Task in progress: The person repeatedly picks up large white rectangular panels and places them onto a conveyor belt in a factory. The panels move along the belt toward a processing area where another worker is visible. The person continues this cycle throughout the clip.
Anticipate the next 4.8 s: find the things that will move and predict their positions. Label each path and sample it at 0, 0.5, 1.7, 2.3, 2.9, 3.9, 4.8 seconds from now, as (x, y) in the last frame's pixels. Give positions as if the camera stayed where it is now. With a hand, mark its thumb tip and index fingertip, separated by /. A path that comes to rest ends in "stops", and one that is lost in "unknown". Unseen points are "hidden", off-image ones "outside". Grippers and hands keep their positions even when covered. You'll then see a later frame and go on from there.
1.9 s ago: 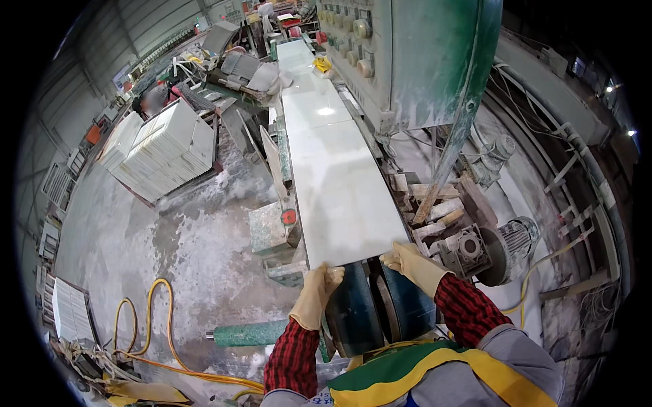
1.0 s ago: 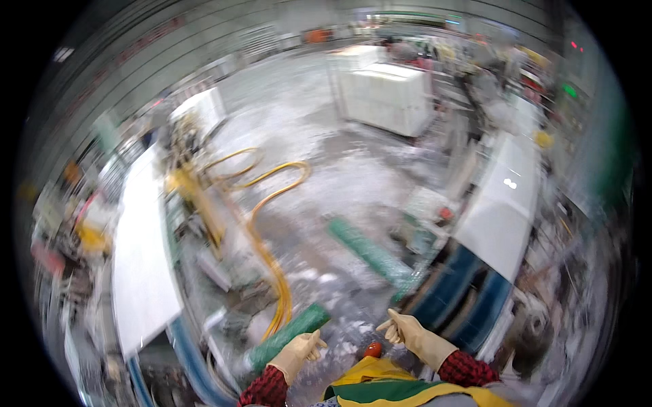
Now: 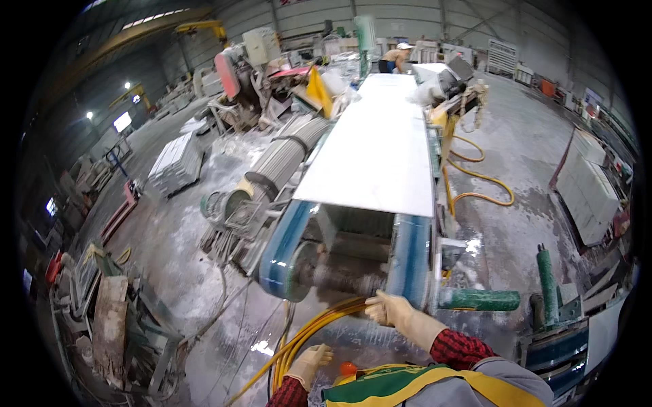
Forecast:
white rectangular stone panel: (367, 188) (367, 188) (352, 240) (341, 259) (344, 254) (340, 261) (341, 268)
left hand: (323, 346)/(329, 352) (280, 362)/(289, 366) (262, 285)/(259, 271) (310, 300)/(325, 278) (306, 302)/(323, 285) (288, 286)/(290, 270) (285, 258)/(286, 244)
right hand: (378, 292)/(367, 303) (370, 241)/(357, 247) (364, 267)/(361, 269) (387, 319)/(390, 324) (420, 275)/(438, 262) (418, 323)/(434, 308) (396, 323)/(387, 325)

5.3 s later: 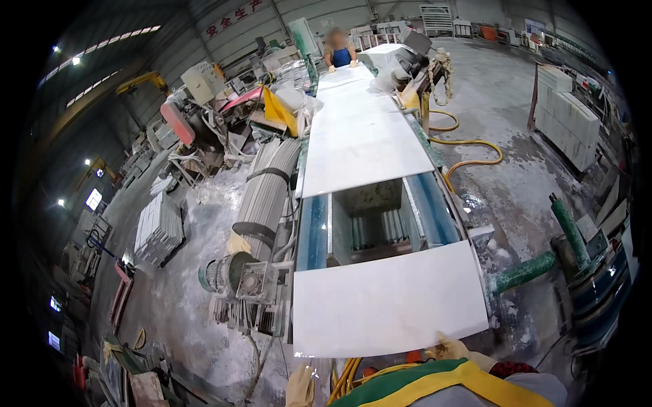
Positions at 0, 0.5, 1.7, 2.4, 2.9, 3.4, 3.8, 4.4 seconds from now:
white rectangular stone panel: (390, 301) (392, 307) (397, 309) (399, 311) (397, 306) (399, 309) stops
left hand: (310, 375)/(307, 361) (355, 295)/(354, 276) (372, 271)/(369, 274) (374, 270)/(367, 275) (373, 271)/(366, 275) (373, 275)/(367, 280) stops
right hand: (438, 333)/(429, 337) (443, 336)/(434, 339) (414, 357)/(419, 357) (424, 347)/(419, 345) (421, 349)/(419, 346) (422, 352)/(419, 351) stops

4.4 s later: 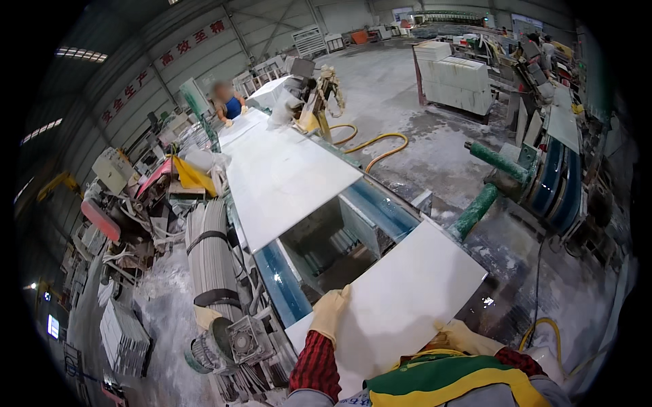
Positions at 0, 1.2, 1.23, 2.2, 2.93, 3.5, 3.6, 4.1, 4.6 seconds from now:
white rectangular stone panel: (389, 303) (540, 196) (542, 199) (546, 208) (557, 180) (561, 169) stops
left hand: (349, 285)/(342, 295) (504, 198)/(490, 213) (506, 200)/(492, 216) (519, 202)/(513, 210) (518, 214)/(513, 226) (529, 190)/(530, 201) (531, 194)/(533, 208) stops
right hand: (434, 323)/(430, 326) (566, 203)/(562, 205) (567, 205)/(564, 207) (562, 227)/(567, 223) (558, 247)/(558, 257) (570, 227)/(563, 234) (567, 229)/(557, 234) (565, 217)/(552, 222) (564, 213)/(554, 216)

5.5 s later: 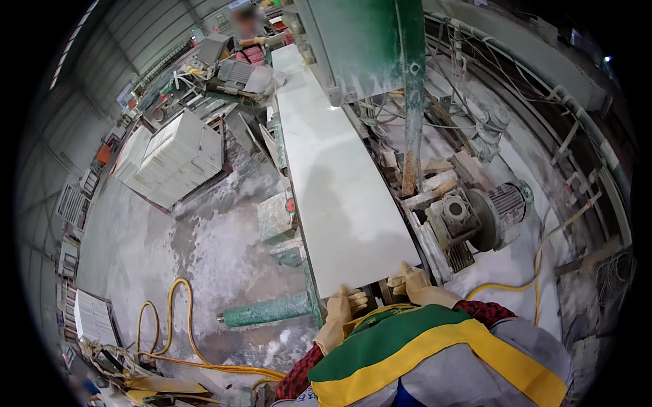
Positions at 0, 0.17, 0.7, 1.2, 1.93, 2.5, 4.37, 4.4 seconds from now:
white rectangular stone panel: (346, 212) (346, 211) (330, 201) stops
left hand: (341, 283)/(357, 291) (337, 285)/(352, 292) (344, 299)/(359, 309) (348, 328)/(357, 333) (426, 336)/(429, 341) outside unknown
right hand: (400, 261)/(388, 280) (396, 259)/(385, 275) (392, 283)/(381, 300) (392, 342)/(385, 357) (432, 390)/(431, 391) outside outside outside

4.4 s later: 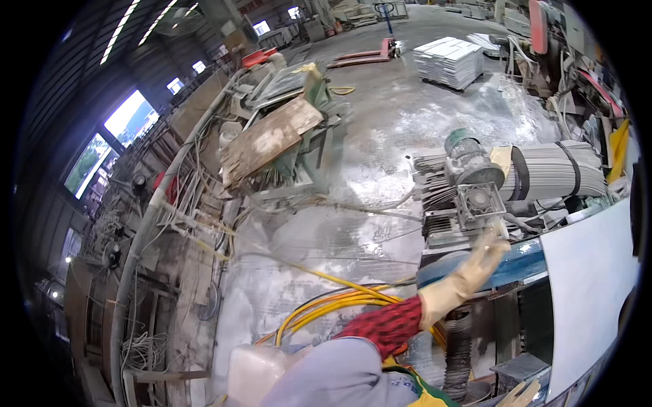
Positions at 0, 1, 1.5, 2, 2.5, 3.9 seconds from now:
left hand: (494, 254)/(495, 226) (487, 286)/(502, 279) (491, 278)/(504, 268) (493, 280)/(506, 270) (490, 280)/(503, 270) (485, 280)/(498, 270)
right hand: (520, 385)/(532, 380) (507, 378)/(522, 377) (508, 382)/(525, 381) (513, 385)/(523, 384) (512, 386)/(529, 384) (508, 388)/(525, 386)

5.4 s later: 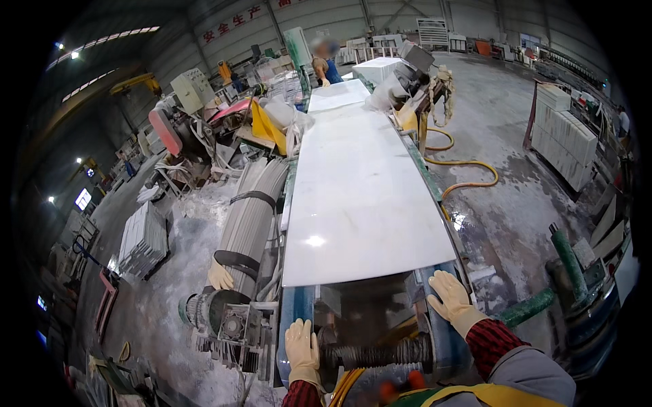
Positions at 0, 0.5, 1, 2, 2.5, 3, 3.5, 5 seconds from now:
white rectangular stone panel: (367, 246) (367, 246) (367, 246) (367, 246) (367, 246) (367, 246) (367, 246) (388, 349)
left hand: (315, 335)/(310, 324) (317, 335)/(311, 324) (317, 336)/(311, 325) (317, 341)/(311, 330) (321, 342)/(311, 329) (323, 371)/(320, 356) (319, 380)/(318, 366) (331, 356)/(334, 339)
right hand: (431, 299)/(433, 280) (435, 299)/(435, 281) (440, 299)/(438, 280) (440, 304)/(439, 285) (442, 299)/(439, 282) (439, 323)/(444, 306) (381, 288)/(380, 290) (400, 382)/(395, 381)

